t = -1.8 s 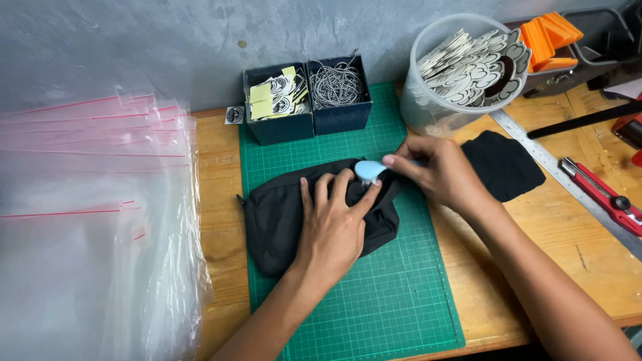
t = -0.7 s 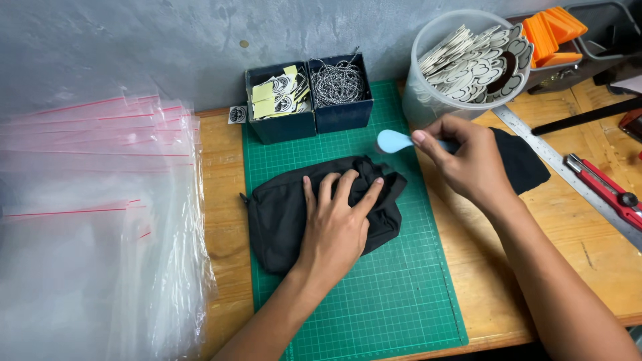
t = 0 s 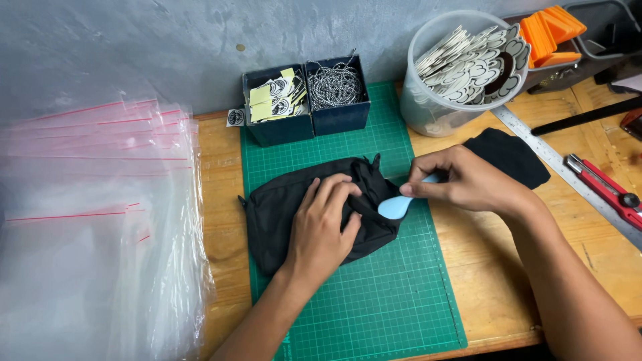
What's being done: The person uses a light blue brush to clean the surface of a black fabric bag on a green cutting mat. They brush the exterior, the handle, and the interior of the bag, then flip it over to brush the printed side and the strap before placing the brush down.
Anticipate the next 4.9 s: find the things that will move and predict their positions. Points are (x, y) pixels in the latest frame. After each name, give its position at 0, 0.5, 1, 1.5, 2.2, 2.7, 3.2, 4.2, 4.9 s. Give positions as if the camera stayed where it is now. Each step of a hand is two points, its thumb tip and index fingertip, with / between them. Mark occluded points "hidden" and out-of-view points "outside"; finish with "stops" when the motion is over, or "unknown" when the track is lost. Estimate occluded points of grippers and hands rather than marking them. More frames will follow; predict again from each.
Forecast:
light blue brush: (410, 196) (417, 199) (409, 197) (406, 179) (398, 196) (416, 142) (387, 164) (377, 179) (369, 179)
left hand: (357, 213)/(359, 197) (355, 191)/(344, 180) (386, 224)/(364, 219) (373, 222)/(367, 225) (339, 205)/(338, 213) (341, 208)/(338, 216) (345, 207)/(341, 215) (347, 204)/(344, 203) (343, 202)/(340, 200)
right hand: (406, 191)/(414, 199) (413, 199)/(421, 202) (410, 193)/(419, 198) (401, 175)/(408, 177) (392, 192)/(397, 193) (416, 137)/(420, 141) (375, 178)/(377, 163) (374, 187)/(366, 176) (370, 185)/(363, 175)

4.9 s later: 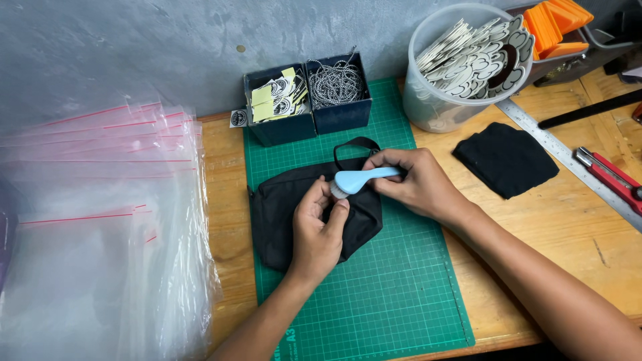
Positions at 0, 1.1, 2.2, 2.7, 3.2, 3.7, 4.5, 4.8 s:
light blue brush: (370, 176) (405, 155) (367, 216) (416, 146) (391, 144) (393, 156) (400, 138) (408, 135)
black fabric bag: (317, 212) (318, 207) (305, 188) (304, 187) (308, 191) stops
left hand: (345, 200)/(342, 198) (374, 215)/(355, 204) (341, 187)/(339, 189) (336, 182)/(336, 181) (350, 192)/(348, 187) (361, 199)/(364, 192) (325, 186)/(326, 180) (347, 194)/(346, 189)
right hand: (372, 182)/(365, 172) (409, 160)/(409, 151) (365, 224)/(369, 217) (421, 155)/(428, 149) (393, 147)/(393, 139) (403, 153)/(399, 152) (398, 142)/(401, 134) (406, 139)/(411, 131)

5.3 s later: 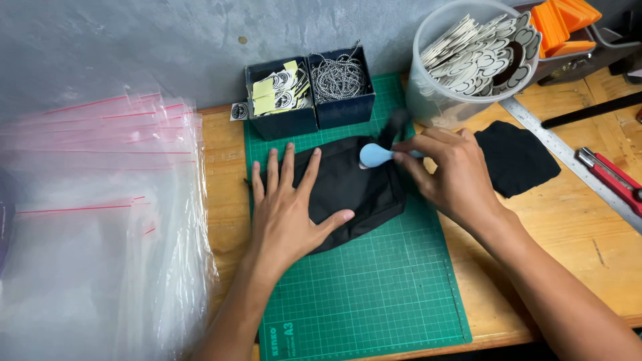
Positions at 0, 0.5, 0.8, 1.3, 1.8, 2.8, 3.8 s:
light blue brush: (393, 154) (391, 174) (389, 212) (402, 181) (347, 237) (316, 177) (314, 191)
black fabric bag: (329, 196) (330, 203) (326, 203) (333, 201) (343, 198) (349, 198) (343, 199)
left hand: (352, 212)/(318, 149) (346, 234)/(311, 155) (343, 233)/(310, 157) (344, 230)/(311, 157) (297, 201)/(272, 182) (282, 199)/(277, 189) (273, 195)/(274, 179)
right hand: (397, 156)/(396, 150) (396, 171)/(394, 174) (396, 210)/(390, 216) (412, 183)/(404, 177) (349, 240)/(348, 240) (318, 178)/(313, 177) (325, 189)/(315, 185)

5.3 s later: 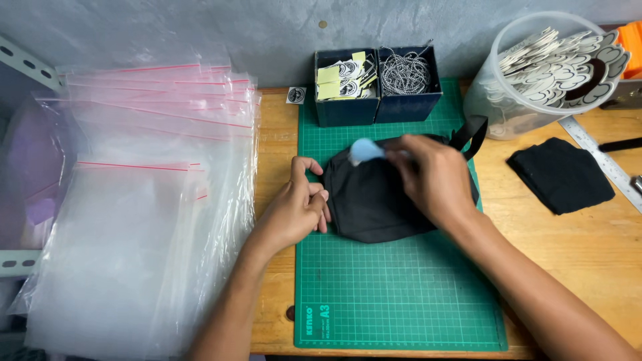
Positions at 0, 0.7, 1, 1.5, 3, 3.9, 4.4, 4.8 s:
light blue brush: (383, 152) (395, 151) (389, 164) (479, 138) (369, 231) (484, 140) (443, 177) (438, 128)
black fabric bag: (397, 189) (392, 190) (391, 190) (383, 189) (391, 172) (390, 175) (387, 180) (387, 180)
left hand: (322, 196)/(322, 177) (325, 168)/(325, 167) (320, 162)/(321, 178) (311, 158)/(306, 178) (324, 197)/(319, 179) (371, 215)/(364, 172) (365, 223)/(359, 175) (366, 223)/(363, 181)
right hand: (390, 156)/(384, 152) (404, 155)/(400, 148) (397, 169)/(396, 164) (485, 138)/(491, 137) (372, 221)/(369, 226) (498, 140)/(492, 138) (447, 173)/(449, 174) (440, 129)/(445, 129)

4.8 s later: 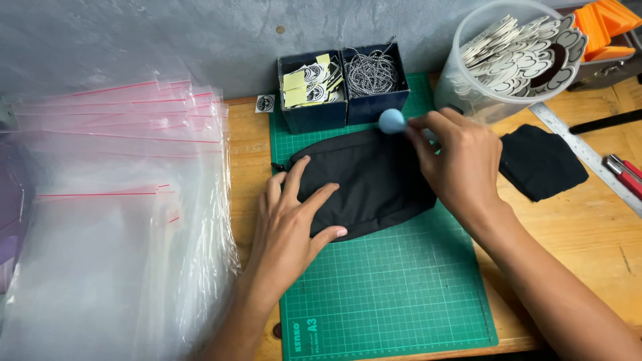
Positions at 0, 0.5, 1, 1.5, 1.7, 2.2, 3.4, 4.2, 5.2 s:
light blue brush: (406, 126) (347, 165) (400, 146) (431, 167) (439, 150) (414, 142) (399, 134) (399, 121) (417, 142)
left hand: (344, 229)/(336, 187) (347, 232)/(298, 158) (348, 228)/(334, 173) (349, 220)/(324, 168) (349, 222)/(324, 169) (342, 229)/(326, 173) (371, 152)/(370, 145) (380, 148)/(373, 138) (374, 150)/(369, 149)
right hand: (408, 127)/(414, 127) (359, 175)/(345, 156) (417, 155)/(400, 135) (458, 163)/(437, 162) (468, 149)/(439, 144) (431, 147)/(416, 132) (403, 155)/(407, 138) (401, 138)/(396, 135) (421, 142)/(422, 144)

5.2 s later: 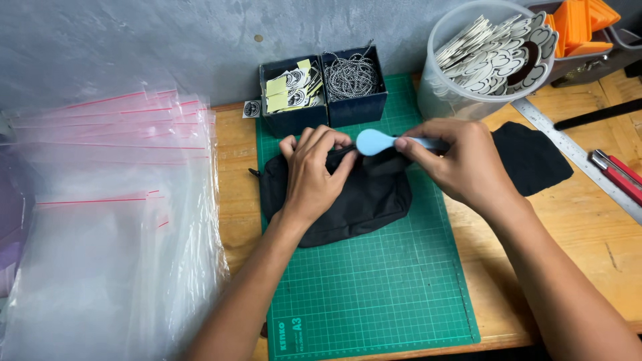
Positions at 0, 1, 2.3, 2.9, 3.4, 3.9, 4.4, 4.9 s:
light blue brush: (395, 143) (403, 158) (371, 161) (374, 163) (372, 163) (387, 202) (413, 161) (377, 147)
left hand: (354, 152)/(349, 151) (352, 147)/(351, 151) (343, 154)/(347, 151) (344, 154)/(348, 151) (344, 154)/(349, 151) (349, 146)/(349, 152) (349, 145)/(349, 150) (291, 116)/(343, 131)
right hand: (398, 143)/(401, 145) (405, 162)/(409, 165) (376, 188)/(378, 165) (378, 193)/(379, 167) (378, 188)/(377, 163) (385, 200)/(391, 209) (417, 162)/(417, 164) (378, 154)/(377, 151)

